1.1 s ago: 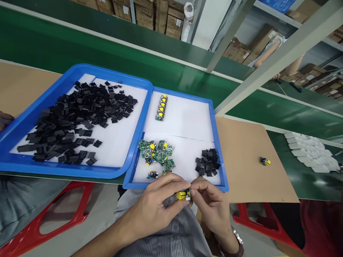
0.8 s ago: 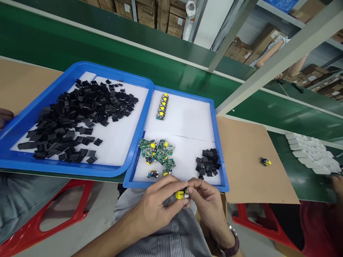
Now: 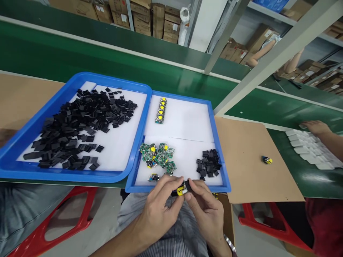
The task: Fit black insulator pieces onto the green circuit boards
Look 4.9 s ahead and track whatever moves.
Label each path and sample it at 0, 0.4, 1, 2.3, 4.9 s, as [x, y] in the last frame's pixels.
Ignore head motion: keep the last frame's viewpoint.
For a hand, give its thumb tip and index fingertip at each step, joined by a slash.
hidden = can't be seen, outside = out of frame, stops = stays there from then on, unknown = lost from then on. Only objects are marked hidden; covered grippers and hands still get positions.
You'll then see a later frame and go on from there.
green circuit board with yellow transformer: [182, 190] [181, 184] [182, 185] [185, 181] [269, 162]
black insulator piece: [188, 186] [187, 179] [186, 181] [190, 177] hidden
left hand: [180, 191]/[186, 179] [181, 187]/[184, 174] [181, 187]/[186, 176] [184, 182]/[190, 171] [173, 157]/[183, 150]
right hand: [188, 194]/[189, 181] [187, 191]/[189, 177] [188, 190]/[186, 176] [189, 187]/[190, 176] [207, 148]/[202, 143]

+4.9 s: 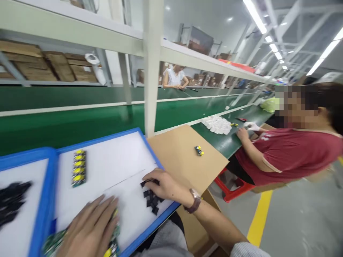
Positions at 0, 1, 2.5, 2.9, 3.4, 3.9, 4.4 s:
green circuit board with yellow transformer: hidden hidden [118, 249] [119, 250] [124, 243] [124, 243] outside
black insulator piece: hidden [150, 197] [130, 242] [131, 238] [134, 237] [134, 235] hidden
left hand: [114, 224]/[123, 205] [112, 217]/[118, 200] [120, 256]/[125, 232] outside/[128, 229] [129, 250]/[132, 229] [132, 250]/[133, 223] outside/[133, 234]
right hand: [147, 185]/[141, 182] [152, 198]/[149, 194] [138, 242]/[130, 246] [137, 238]/[132, 241] [138, 238]/[136, 243] [135, 234]/[138, 233] [136, 244]/[137, 246]

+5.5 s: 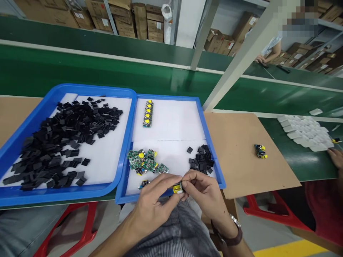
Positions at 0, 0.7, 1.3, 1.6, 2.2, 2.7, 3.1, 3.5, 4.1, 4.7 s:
green circuit board with yellow transformer: [178, 188] [188, 197] [176, 188] [180, 192] [183, 198] [182, 200] [180, 193] [178, 188] [179, 187] [185, 197]
black insulator piece: [182, 185] [182, 186] [181, 187] hidden hidden hidden [186, 192] [182, 189] [184, 188] hidden
left hand: [176, 192]/[184, 179] [188, 202]/[193, 189] [180, 195]/[182, 180] [179, 197]/[185, 184] [183, 203]/[188, 187] [186, 205]/[189, 189] [182, 200]/[186, 184] [177, 197]/[182, 179] [177, 196]/[181, 181] [184, 201]/[190, 188]
right hand: [183, 184]/[182, 186] [192, 190]/[193, 192] [185, 189]/[184, 187] [187, 189]/[185, 188] [190, 192]/[188, 192] [189, 194]/[189, 196] [188, 190]/[188, 190] [185, 187]/[185, 189] [185, 188]/[188, 191] [191, 191]/[191, 192]

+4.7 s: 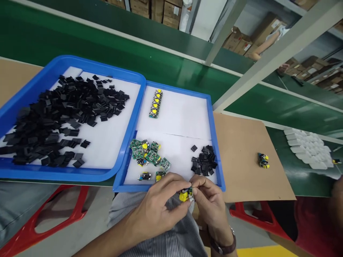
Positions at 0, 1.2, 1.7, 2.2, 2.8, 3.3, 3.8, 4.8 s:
green circuit board with yellow transformer: [186, 195] [180, 197] [175, 183] [173, 183] [170, 182] [171, 181] [175, 180] [179, 180]
black insulator piece: hidden hidden [183, 188] [187, 185] [181, 187] [183, 186] [184, 183] [183, 179]
left hand: [184, 199]/[193, 187] [182, 204]/[188, 190] [177, 190]/[182, 176] [177, 189]/[179, 175] [177, 188]/[176, 174] [178, 187]/[177, 173] [175, 188]/[179, 172] [178, 187]/[181, 174]
right hand: [192, 189]/[192, 191] [189, 195]/[186, 190] [188, 189]/[185, 183] [191, 186]/[187, 182] [188, 185]/[181, 180] [186, 188]/[181, 182] [188, 185]/[186, 179] [186, 182]/[184, 181]

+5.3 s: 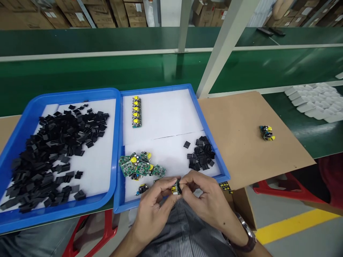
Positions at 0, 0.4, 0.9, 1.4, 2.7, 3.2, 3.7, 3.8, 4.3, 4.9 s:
green circuit board with yellow transformer: [176, 188] [177, 189] [179, 190] [178, 190] [178, 195] [178, 208] [168, 198] [168, 196] stops
black insulator piece: [179, 186] [181, 187] [182, 189] [182, 188] [185, 190] [182, 190] [179, 190] [179, 189] [173, 188] [175, 188]
left hand: [177, 194]/[179, 182] [176, 194]/[181, 181] [178, 195]/[184, 184] [178, 196]/[182, 182] [178, 197]/[185, 183] [180, 208]/[185, 197] [171, 200]/[171, 187] [171, 199]/[170, 185] [173, 197]/[169, 184] [173, 197]/[170, 186]
right hand: [185, 188]/[182, 193] [186, 185]/[182, 190] [188, 188]/[186, 192] [187, 190]/[186, 192] [188, 190]/[184, 187] [187, 194]/[185, 194] [183, 203]/[180, 188] [182, 203]/[179, 189] [180, 200]/[172, 193] [181, 199]/[172, 189]

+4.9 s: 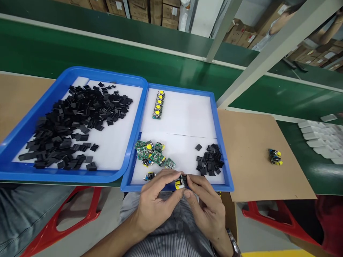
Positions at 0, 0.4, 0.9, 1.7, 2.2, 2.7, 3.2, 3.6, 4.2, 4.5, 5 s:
green circuit board with yellow transformer: [180, 183] [176, 179] [251, 158] [293, 159] stops
black insulator piece: [185, 181] [179, 177] hidden hidden hidden hidden hidden hidden hidden hidden hidden
green circuit board with yellow transformer: [169, 164] [169, 164] [169, 164] [169, 164] [170, 163] [180, 166] [181, 171] [183, 172] [186, 176] stops
black insulator piece: [198, 147] [198, 147] [198, 147] [198, 147] [193, 158] [187, 174] [190, 174] [194, 174] [192, 176] [189, 178] [189, 177]
left hand: [180, 188]/[184, 176] [175, 184]/[181, 173] [181, 182]/[184, 165] [163, 157]/[164, 144] [169, 164]/[176, 158] [181, 173]/[182, 157] [183, 177]/[184, 162] [182, 180]/[181, 159] [183, 185]/[191, 167] [183, 186]/[192, 169] [184, 185]/[190, 166]
right hand: [188, 192]/[185, 179] [182, 192]/[177, 178] [248, 159]/[245, 159] [258, 150]/[257, 147] [201, 146]/[195, 151] [189, 175]/[188, 172] [193, 174]/[193, 172] [196, 175]/[195, 172] [194, 177]/[192, 178] [192, 180]/[190, 181] [191, 178]/[189, 177]

